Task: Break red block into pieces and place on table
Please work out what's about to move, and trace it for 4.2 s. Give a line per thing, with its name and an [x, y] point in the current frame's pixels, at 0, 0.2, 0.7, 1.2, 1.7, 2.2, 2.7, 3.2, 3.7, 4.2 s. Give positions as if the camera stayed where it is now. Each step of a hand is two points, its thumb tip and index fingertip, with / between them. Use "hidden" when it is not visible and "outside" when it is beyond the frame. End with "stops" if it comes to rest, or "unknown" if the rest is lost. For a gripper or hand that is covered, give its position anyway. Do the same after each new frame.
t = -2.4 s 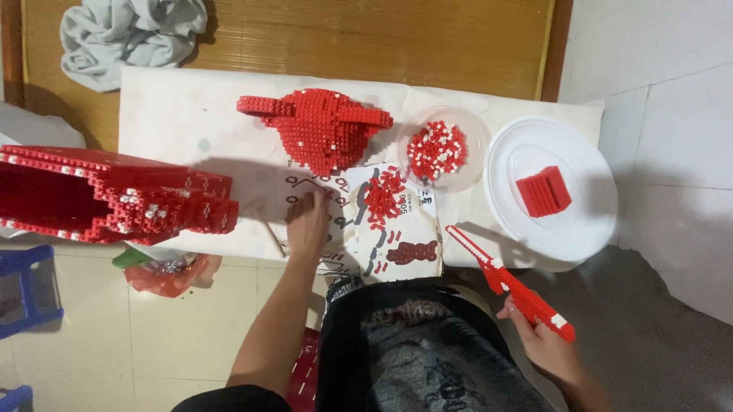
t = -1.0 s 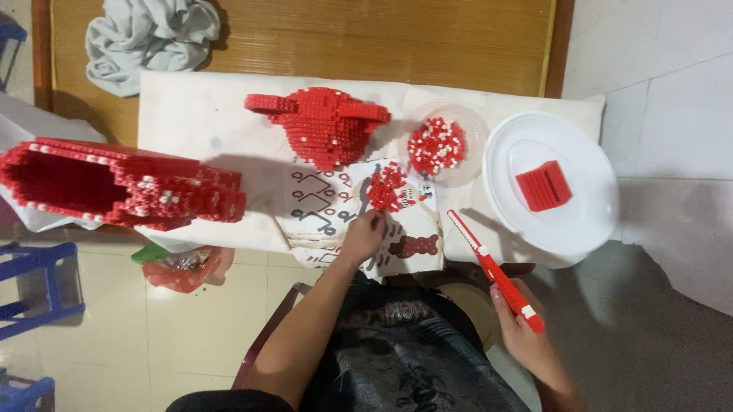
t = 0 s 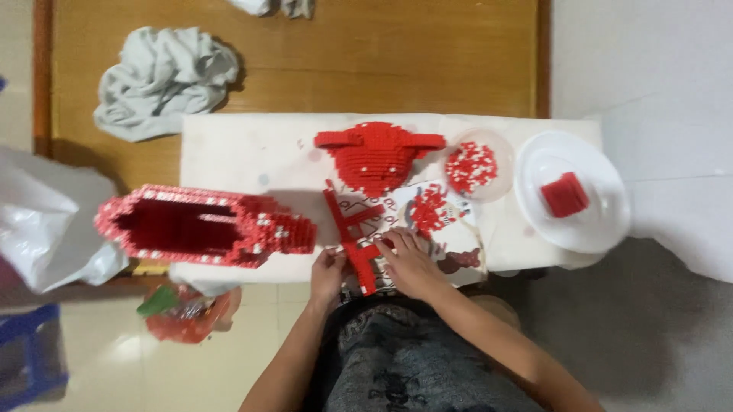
long red brick frame with crossbars: [353, 238] [355, 229] [341, 239] [390, 282] stops
hollow red brick block: [564, 196] [564, 196] [588, 197] [698, 259] hidden outside outside outside [534, 380] [639, 305]
small flat red brick layer: hidden hidden hidden hidden hidden hidden hidden [601, 280] [496, 326] hidden
left hand: [346, 253]/[344, 252] [344, 249]/[337, 242] [338, 264]/[332, 255] [469, 279]/[469, 267] [509, 357]/[517, 319] [504, 365]/[496, 338] [508, 366]/[504, 329] [467, 348]/[462, 310] [496, 349]/[489, 323] [584, 298]/[561, 279]
right hand: [388, 267]/[379, 246] [446, 259]/[444, 239] [536, 216]/[571, 184] [548, 256]/[567, 213] [514, 379]/[547, 350] [535, 381]/[541, 366] [532, 390]/[547, 377] [630, 277]/[619, 277] [481, 334]/[478, 306] [546, 283]/[545, 286]

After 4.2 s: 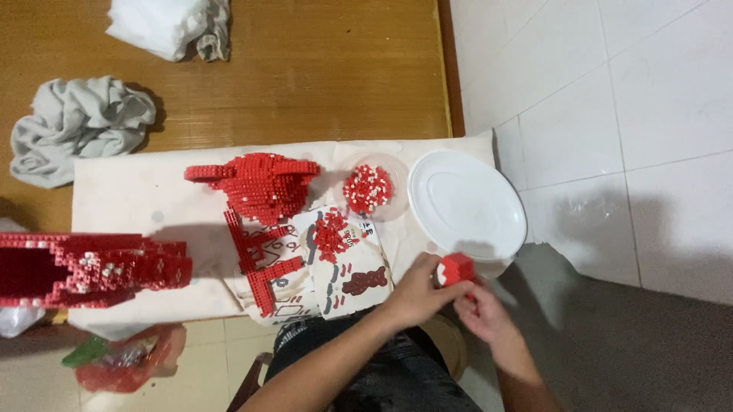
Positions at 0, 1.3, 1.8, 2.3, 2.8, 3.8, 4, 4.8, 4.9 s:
hollow red brick block: [455, 271] [468, 239] stops
small flat red brick layer: hidden [389, 314] [368, 361] [387, 359] [381, 355] [389, 366] [386, 361] [384, 353] [382, 354]
left hand: [466, 283]/[453, 268] [373, 312]/[381, 303] [353, 358]/[361, 337] [363, 367]/[365, 355] [369, 366]/[369, 351] [370, 368]/[370, 361] [370, 366]/[366, 363] [367, 359]/[370, 351] [367, 360]/[370, 350]
right hand: [462, 279]/[462, 282] [371, 323]/[373, 278] [378, 357]/[373, 333] [381, 363]/[373, 346] [383, 366]/[372, 353] [382, 369]/[374, 360] [381, 365]/[374, 361] [376, 358]/[372, 354] [377, 358]/[372, 353]

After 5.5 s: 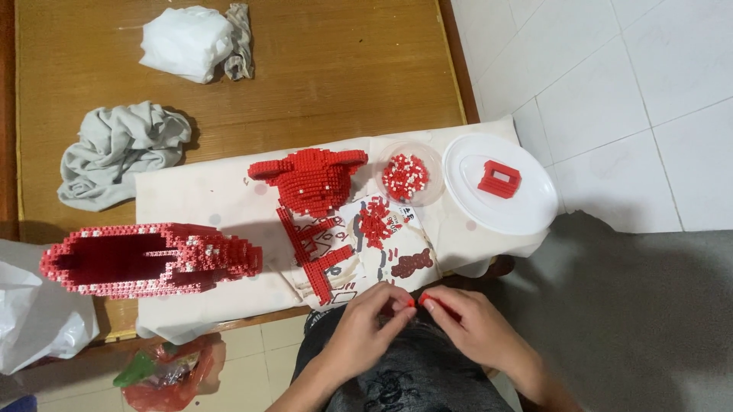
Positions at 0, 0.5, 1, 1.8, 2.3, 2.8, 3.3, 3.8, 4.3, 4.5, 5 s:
small flat red brick layer: [433, 303] [457, 303] [451, 299] [430, 317] [425, 324] [426, 320] [420, 326] [427, 314] [440, 298] [432, 294] [412, 298]
left hand: [412, 311]/[410, 306] [367, 252]/[367, 246] [419, 299]/[427, 292] [407, 316]/[413, 319] [402, 319]/[408, 326] [405, 316]/[411, 323] [401, 318]/[413, 325] [389, 257]/[393, 261] [409, 244]/[416, 252] [414, 286]/[425, 281] [408, 292]/[417, 289]
right hand: [426, 305]/[420, 307] [447, 304]/[439, 302] [439, 304]/[430, 305] [416, 319]/[416, 320] [411, 324]/[417, 332] [413, 323]/[414, 330] [407, 324]/[406, 335] [414, 313]/[415, 324] [434, 296]/[430, 300] [424, 295]/[417, 297] [413, 304]/[410, 307]

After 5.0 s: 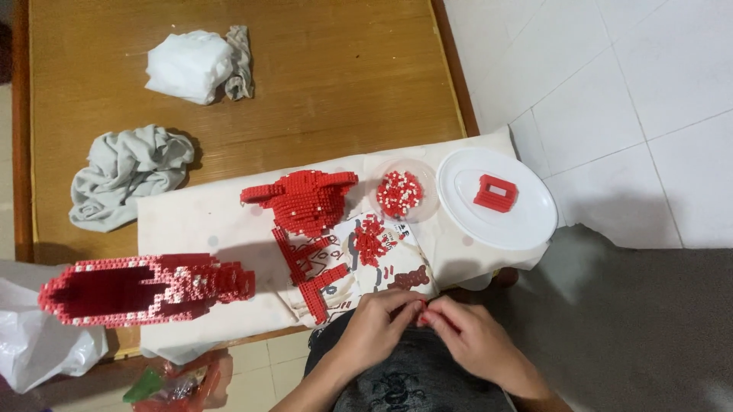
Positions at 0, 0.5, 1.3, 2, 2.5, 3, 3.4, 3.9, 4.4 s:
small flat red brick layer: [425, 312] [463, 308] [450, 314] [457, 339] [464, 305] [444, 318] [438, 345] [455, 309] [444, 311]
left hand: [421, 306]/[430, 303] [400, 219]/[399, 204] [429, 309]/[435, 306] [417, 303]/[421, 305] [396, 269]/[399, 263] [421, 320]/[427, 315] [405, 306]/[409, 305] [383, 268]/[376, 242] [430, 314]/[435, 313]
right hand: [426, 319]/[423, 321] [459, 309]/[446, 305] [444, 316]/[436, 312] [450, 339]/[444, 338] [458, 311]/[448, 310] [434, 323]/[431, 335] [427, 343]/[434, 363] [449, 318]/[438, 309] [440, 320]/[430, 326]

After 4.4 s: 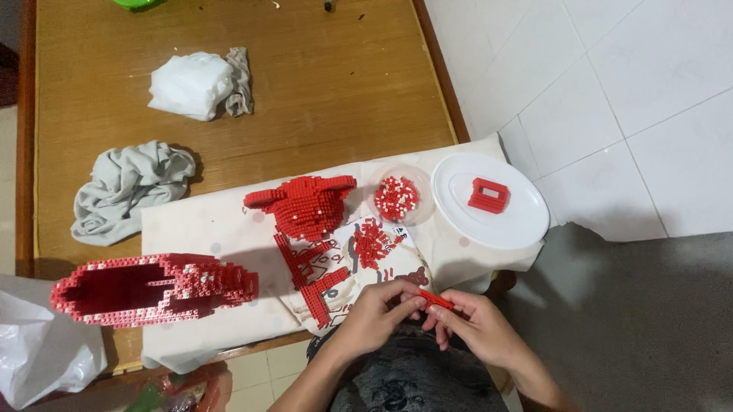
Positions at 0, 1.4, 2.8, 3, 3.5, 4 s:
left hand: [423, 303]/[428, 303] [426, 301]/[428, 307] [415, 279]/[422, 281] [432, 300]/[438, 298] [431, 302]/[436, 299] [428, 303]/[432, 304]
right hand: [433, 310]/[424, 317] [429, 315]/[438, 335] [438, 310]/[431, 318] [435, 309]/[429, 319] [439, 306]/[441, 322] [439, 310]/[443, 326]

